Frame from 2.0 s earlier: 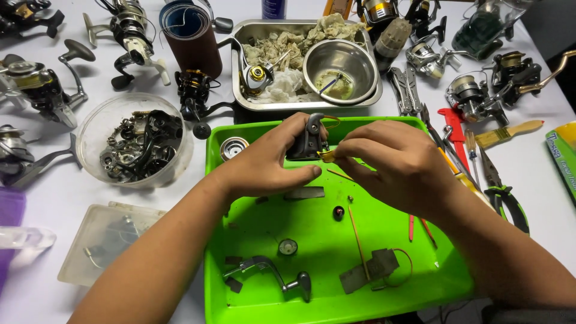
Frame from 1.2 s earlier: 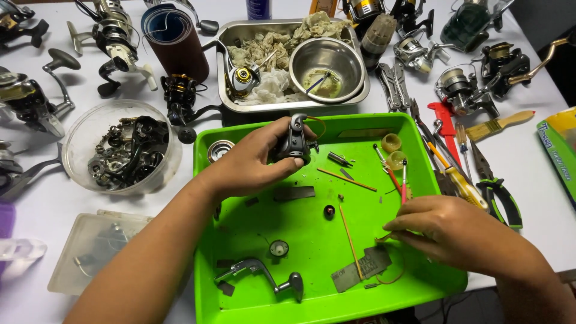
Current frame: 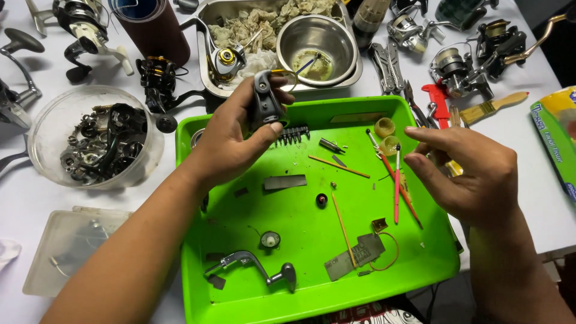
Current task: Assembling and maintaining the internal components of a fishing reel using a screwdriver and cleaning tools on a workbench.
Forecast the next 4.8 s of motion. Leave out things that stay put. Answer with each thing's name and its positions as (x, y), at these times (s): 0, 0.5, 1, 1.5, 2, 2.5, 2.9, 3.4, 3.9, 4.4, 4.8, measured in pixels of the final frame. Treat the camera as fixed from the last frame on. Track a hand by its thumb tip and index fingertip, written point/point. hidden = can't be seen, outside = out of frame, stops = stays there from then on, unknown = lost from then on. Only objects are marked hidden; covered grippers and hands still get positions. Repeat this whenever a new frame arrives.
dark grey reel rotor with gold bail: (265, 102) (238, 85) (239, 87) (242, 89) (245, 91) (248, 93) (250, 93) (254, 95) (260, 100) (265, 109) (276, 122)
long wooden stick: (344, 230) (344, 230) (344, 230) (344, 230) (344, 230) (344, 230) (344, 230) (344, 230) (344, 242) (327, 245) (392, 75)
left hand: (280, 125)/(286, 82) (256, 108)/(253, 62) (255, 109)/(254, 63) (258, 111)/(257, 65) (260, 113)/(259, 68) (262, 116)/(263, 71) (265, 117)/(266, 71) (269, 122)/(273, 75) (274, 127)/(276, 78) (277, 133)/(286, 88) (286, 145)/(297, 101)
right hand: (407, 156)/(413, 132) (318, 174)/(319, 169) (293, 171)/(298, 171) (307, 133)/(312, 135) (331, 51)/(320, 45) (343, 21)/(368, 32) (389, 81)/(367, 30) (361, 178)/(348, 167) (348, 213)/(335, 210) (345, 218)/(335, 214) (337, 132)/(334, 116)

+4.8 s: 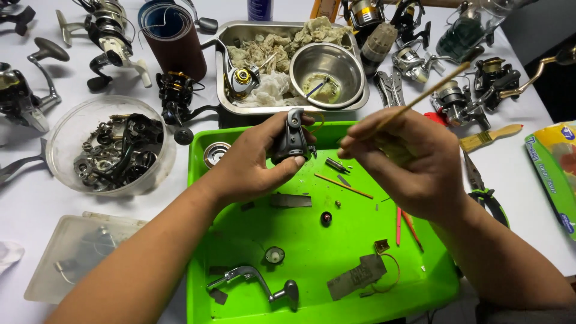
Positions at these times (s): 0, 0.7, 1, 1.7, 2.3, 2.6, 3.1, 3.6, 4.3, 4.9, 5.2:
dark grey reel rotor with gold bail: (292, 139) (297, 147) (296, 150) (296, 151) (296, 151) (296, 151) (296, 145) (294, 144) stops
long wooden stick: (409, 104) (399, 63) (357, 51) (352, 59) (353, 61) (353, 62) (373, 35) (357, 91) (344, 108) (327, 117) (327, 108)
left hand: (301, 162)/(313, 121) (303, 170)/(310, 131) (302, 172)/(313, 141) (302, 172)/(311, 134) (302, 174)/(309, 131) (302, 174)/(308, 131) (303, 169)/(306, 127) (305, 167)/(311, 127) (304, 164)/(308, 134) (304, 163)/(304, 141) (303, 162)/(304, 140)
right hand: (353, 152)/(352, 137) (363, 86)/(356, 83) (345, 57)/(344, 61) (346, 65)/(346, 62) (348, 65)/(347, 61) (349, 65)/(348, 61) (370, 37)/(370, 32) (349, 99)/(354, 91) (336, 114)/(341, 108) (318, 126)/(317, 118) (319, 121)/(312, 116)

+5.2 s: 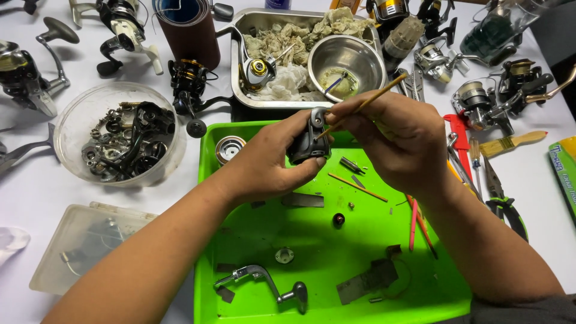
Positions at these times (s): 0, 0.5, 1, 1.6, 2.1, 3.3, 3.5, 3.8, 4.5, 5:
long wooden stick: (362, 106) (360, 113) (395, 81) (370, 46) (374, 50) (361, 78) (359, 81) (350, 103) (358, 104) (369, 97)
left hand: (322, 161)/(324, 137) (322, 162)/(331, 128) (321, 161)/(333, 121) (319, 164)/(329, 121) (317, 163)/(329, 122) (318, 155)/(325, 117) (318, 154)/(324, 121) (317, 156)/(316, 131) (319, 158)/(324, 125) (320, 157)/(324, 125)
right hand: (345, 118)/(337, 113) (337, 129)/(345, 121) (379, 95)/(373, 82) (366, 53)/(363, 50) (368, 60)/(364, 58) (342, 96)/(340, 79) (338, 100)/(337, 83) (323, 124)/(336, 116) (327, 124)/(333, 113) (345, 116)/(344, 105)

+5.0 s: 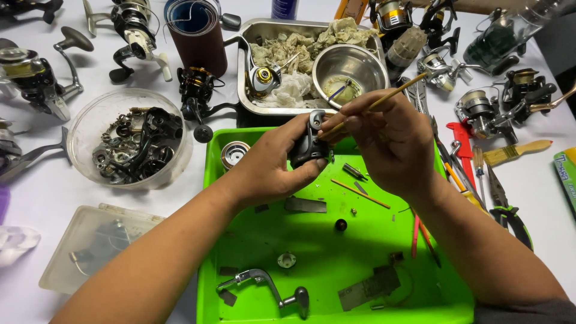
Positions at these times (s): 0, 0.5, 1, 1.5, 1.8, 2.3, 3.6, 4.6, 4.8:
long wooden stick: (372, 106) (366, 117) (357, 121) (361, 110) (362, 108) (367, 105) (386, 78) (378, 50) (372, 57)
left hand: (323, 163)/(328, 132) (322, 164)/(315, 146) (325, 167)/(323, 147) (324, 168)/(322, 150) (320, 163)/(316, 146) (325, 161)/(320, 145) (326, 155)/(321, 137) (325, 162)/(330, 128) (323, 164)/(329, 130)
right hand: (348, 124)/(347, 114) (344, 128)/(341, 120) (338, 131)/(333, 129) (338, 133)/(334, 123) (341, 126)/(338, 117) (347, 120)/(344, 106) (376, 88)/(370, 68) (370, 58)/(370, 54) (365, 63)/(366, 56)

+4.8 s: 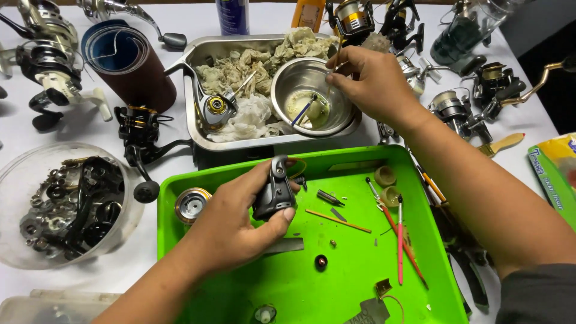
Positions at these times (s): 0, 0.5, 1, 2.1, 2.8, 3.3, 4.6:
long wooden stick: (335, 72) (333, 75) (335, 77) (337, 138) (340, 145) (335, 170) (325, 172)
right hand: (328, 79)/(329, 71) (325, 91)/(326, 85) (329, 84)/(329, 77) (311, 169)/(314, 134) (309, 175)/(315, 141) (305, 193)/(311, 172) (295, 197)/(290, 183)

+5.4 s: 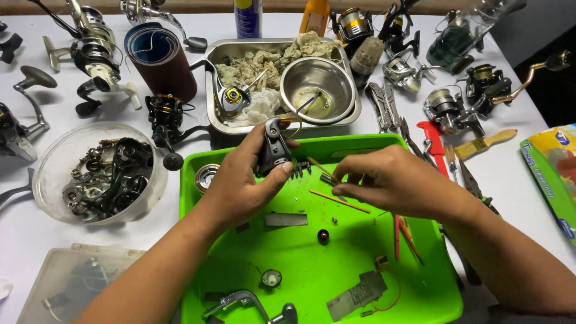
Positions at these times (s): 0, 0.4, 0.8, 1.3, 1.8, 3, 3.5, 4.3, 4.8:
long wooden stick: (331, 176) (334, 209) stops
small blue-handled brush: (308, 103) (308, 103) (308, 103) (305, 104) (322, 84) (314, 66) (321, 65) (318, 81) (327, 60)
left hand: (291, 166)/(293, 145) (287, 165)/(285, 129) (285, 166)/(287, 128) (285, 164)/(283, 122) (287, 168)/(288, 138) (285, 165)/(285, 132) (286, 165)/(287, 125) (288, 166)/(291, 136) (287, 165)/(290, 138)
right hand: (336, 195)/(337, 185) (353, 151)/(349, 148) (336, 95)/(326, 91) (311, 108)/(299, 97) (325, 97)/(335, 88) (308, 78)/(309, 73) (316, 78)/(313, 74) (317, 97)/(315, 92) (320, 73)/(321, 67)

